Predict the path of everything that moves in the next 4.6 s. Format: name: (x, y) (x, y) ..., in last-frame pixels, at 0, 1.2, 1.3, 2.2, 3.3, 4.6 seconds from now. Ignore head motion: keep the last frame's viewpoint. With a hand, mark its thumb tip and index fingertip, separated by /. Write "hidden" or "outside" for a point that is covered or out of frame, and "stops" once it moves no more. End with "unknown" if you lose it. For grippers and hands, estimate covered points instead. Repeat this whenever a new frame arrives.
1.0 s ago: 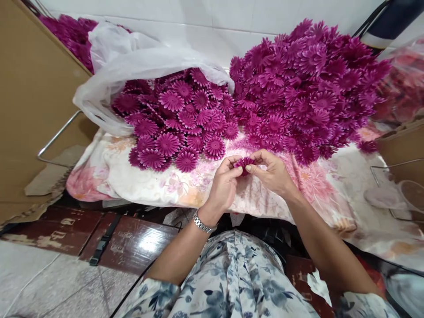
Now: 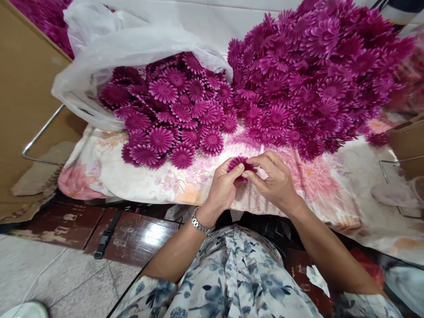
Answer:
stack of magenta fabric flower layers: (240, 167) (241, 169) (241, 169) (253, 160) (261, 153) (261, 150)
left hand: (247, 165)/(244, 163) (244, 167)/(243, 158) (245, 166)/(244, 158) (260, 153)/(264, 147) (268, 151)/(269, 141) (265, 149)/(267, 139)
right hand: (246, 171)/(246, 167) (283, 154)/(282, 147) (276, 157)/(279, 145) (254, 160)/(259, 160) (264, 151)/(267, 154) (264, 151)/(266, 147)

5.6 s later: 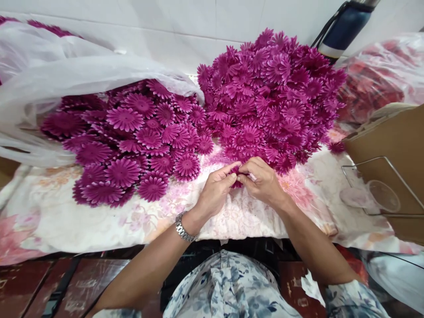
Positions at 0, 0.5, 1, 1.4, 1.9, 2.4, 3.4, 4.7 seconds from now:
left hand: (242, 174)/(244, 163) (241, 174)/(244, 166) (243, 176)/(246, 168) (241, 174)/(243, 164) (239, 177)/(242, 162) (237, 177)/(242, 163) (234, 173)/(238, 163) (235, 178)/(239, 163)
right hand: (237, 175)/(238, 178) (274, 150)/(280, 137) (243, 168)/(242, 173) (280, 147)/(284, 138) (241, 171)/(239, 175) (246, 167)/(245, 172) (273, 142)/(277, 133) (237, 172)/(239, 178)

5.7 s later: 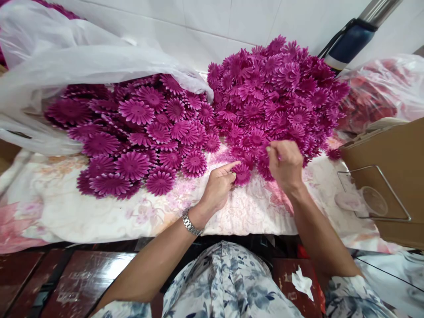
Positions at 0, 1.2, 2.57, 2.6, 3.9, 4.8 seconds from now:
left hand: (240, 176)/(242, 161) (240, 173)/(243, 161) (237, 174)/(242, 162) (237, 173)/(241, 162) (239, 167)/(238, 168) (238, 171)/(239, 161)
right hand: (269, 148)/(266, 149) (238, 173)/(240, 177) (242, 164)/(248, 165) (238, 170)/(244, 172) (243, 162)/(245, 168) (239, 167)/(243, 174)

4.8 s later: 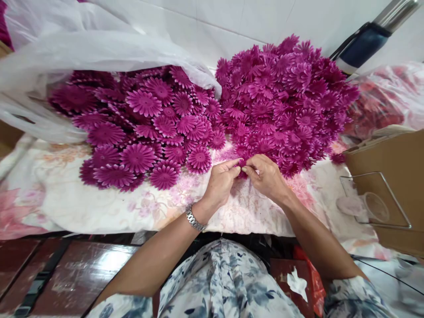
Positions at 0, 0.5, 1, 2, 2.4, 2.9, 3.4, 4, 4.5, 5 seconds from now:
left hand: (244, 169)/(245, 160) (246, 166)/(245, 161) (241, 162)/(238, 167) (248, 172)/(242, 172) (245, 173)/(243, 170) (240, 171)/(239, 167) (243, 164)/(241, 160) (251, 169)/(247, 169) (249, 166)/(243, 169) (249, 168)/(243, 178)
right hand: (245, 166)/(248, 173) (253, 160)/(250, 165) (277, 135)/(280, 127) (251, 164)/(247, 168) (253, 164)/(249, 170) (287, 139)/(284, 138) (246, 170)/(251, 169) (251, 170)/(253, 169) (256, 166)/(258, 162) (244, 172)/(252, 169)

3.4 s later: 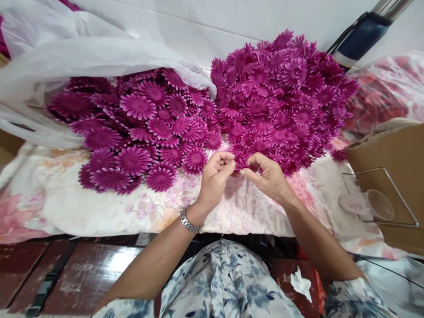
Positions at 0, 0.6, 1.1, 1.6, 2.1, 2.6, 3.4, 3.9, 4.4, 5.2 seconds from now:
stack of magenta fabric flower layers: (239, 163) (241, 167) (240, 162) (240, 168) (243, 168) (239, 163) (245, 169) stops
left hand: (236, 165)/(234, 160) (244, 170)/(241, 169) (242, 166)/(237, 170) (242, 168)/(237, 178) (247, 173)/(243, 172) (240, 166)/(236, 168) (240, 171)/(243, 170) (241, 171)/(245, 171) (240, 171)/(242, 171) (245, 173)/(244, 165)
right hand: (241, 170)/(246, 169) (246, 170)/(247, 169) (250, 166)/(252, 161) (239, 172)/(246, 169) (248, 170)/(247, 169) (281, 145)/(290, 132) (242, 176)/(245, 170) (243, 175)/(245, 171) (245, 173)/(249, 165) (250, 168)/(244, 161)

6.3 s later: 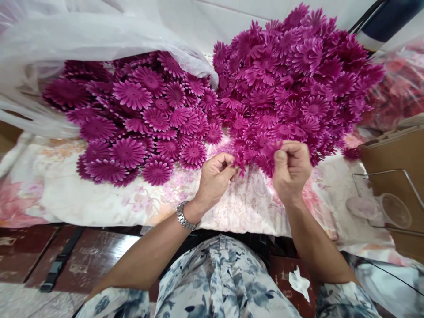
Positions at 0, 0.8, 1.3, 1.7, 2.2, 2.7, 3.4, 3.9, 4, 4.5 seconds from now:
stack of magenta fabric flower layers: (240, 163) (243, 168) (245, 170) (244, 173) (245, 174) (247, 175) (249, 175) (248, 174) stops
left hand: (240, 167)/(234, 168) (241, 169)/(240, 172) (241, 169)/(239, 171) (239, 166)/(237, 169) (236, 167)/(238, 171) (236, 167)/(237, 169) (243, 173)/(245, 171) (243, 175)/(247, 166) (243, 175)/(247, 170) (244, 170)/(241, 168)
right hand: (281, 150)/(280, 153) (246, 170)/(247, 172) (253, 167)/(253, 171) (246, 174)/(245, 170) (246, 173)/(245, 170) (249, 169)/(248, 172) (252, 168)/(250, 172) (251, 169)/(249, 171) (251, 168)/(248, 171) (251, 167)/(247, 161)

